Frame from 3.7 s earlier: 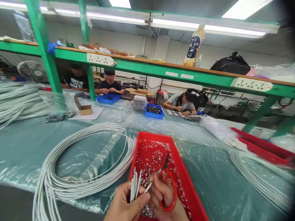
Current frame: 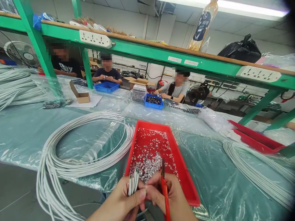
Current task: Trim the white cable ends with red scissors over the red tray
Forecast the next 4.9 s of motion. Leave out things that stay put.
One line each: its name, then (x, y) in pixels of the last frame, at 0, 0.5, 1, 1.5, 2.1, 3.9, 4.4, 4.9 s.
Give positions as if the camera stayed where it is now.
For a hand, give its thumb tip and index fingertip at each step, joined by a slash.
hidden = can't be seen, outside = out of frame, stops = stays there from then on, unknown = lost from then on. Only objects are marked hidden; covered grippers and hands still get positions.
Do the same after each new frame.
red-handled scissors: (164, 187) (178, 170) (160, 173) (166, 162) (168, 180) hidden (165, 169) (170, 176)
bundle of white cables: (134, 184) (134, 179) (134, 179) (133, 173) (131, 179) (131, 184) (130, 174) (129, 174)
left hand: (149, 189)/(144, 205) (152, 182)/(144, 188) (156, 188)/(145, 192) (142, 169)/(148, 180) (135, 170)/(139, 177) (153, 187)/(144, 190) (145, 170)/(145, 177) (142, 171)/(146, 172)
right hand: (148, 188)/(149, 183) (159, 163)/(161, 171) (153, 172)/(157, 187) (164, 165)/(161, 162) (166, 193)/(161, 166) unknown

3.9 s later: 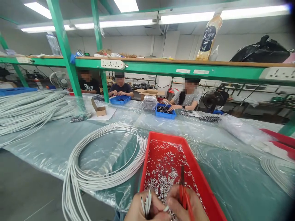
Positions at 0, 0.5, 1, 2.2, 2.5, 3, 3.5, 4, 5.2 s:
red-handled scissors: hidden (184, 190) (191, 199) (183, 216) (193, 204) (186, 188) (185, 201) (187, 207) (184, 204)
bundle of white cables: (147, 204) (146, 192) (144, 191) (143, 197) (145, 198) (152, 202) (147, 202) (151, 198) (150, 194)
left hand: (171, 211)/(161, 214) (161, 188)/(162, 197) (158, 189)/(162, 190) (160, 191)/(163, 210) (164, 194)/(164, 206) (170, 203)/(164, 214) (170, 204)/(165, 213) (167, 201)/(169, 220) (166, 197)/(163, 210)

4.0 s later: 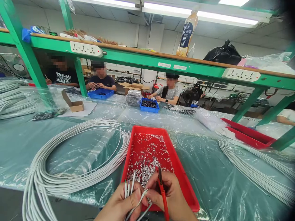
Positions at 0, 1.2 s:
left hand: (144, 189)/(146, 204) (143, 185)/(141, 197)

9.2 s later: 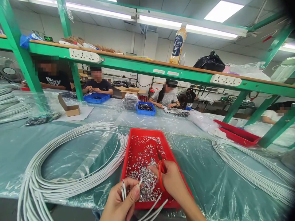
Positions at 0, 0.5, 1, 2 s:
red-handled scissors: (161, 167) (157, 178) (159, 183) (161, 187)
left hand: (140, 183)/(141, 188) (142, 188)/(133, 193) (141, 184)/(132, 192) (141, 184)/(137, 197)
right hand: (148, 170)/(155, 173) (144, 176)/(137, 185) (139, 185)/(145, 182) (141, 184)/(143, 182)

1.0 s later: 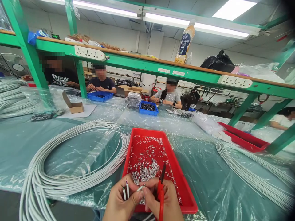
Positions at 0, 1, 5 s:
red-handled scissors: (161, 187) (163, 191) (148, 214)
bundle of white cables: (127, 192) (129, 195) (122, 200)
left hand: (142, 187)/(133, 195) (143, 188)/(138, 200) (141, 201)/(138, 208)
right hand: (140, 188)/(146, 184) (143, 188)/(145, 185) outside

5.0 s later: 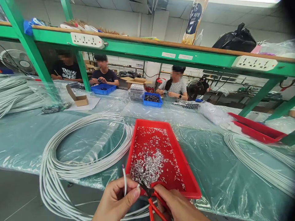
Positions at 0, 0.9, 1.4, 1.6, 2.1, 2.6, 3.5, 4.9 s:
red-handled scissors: (152, 198) (165, 190) (163, 189) (164, 189) (167, 185) (164, 189) hidden hidden
bundle of white cables: (126, 185) (122, 190) (120, 193) (120, 195) (124, 192) (130, 185) (140, 186) (136, 184)
right hand: outside/(152, 205) (157, 199)/(151, 179) (141, 186)/(143, 188) (139, 190)/(144, 193) (143, 189)/(147, 187) (150, 183)/(151, 192) unknown

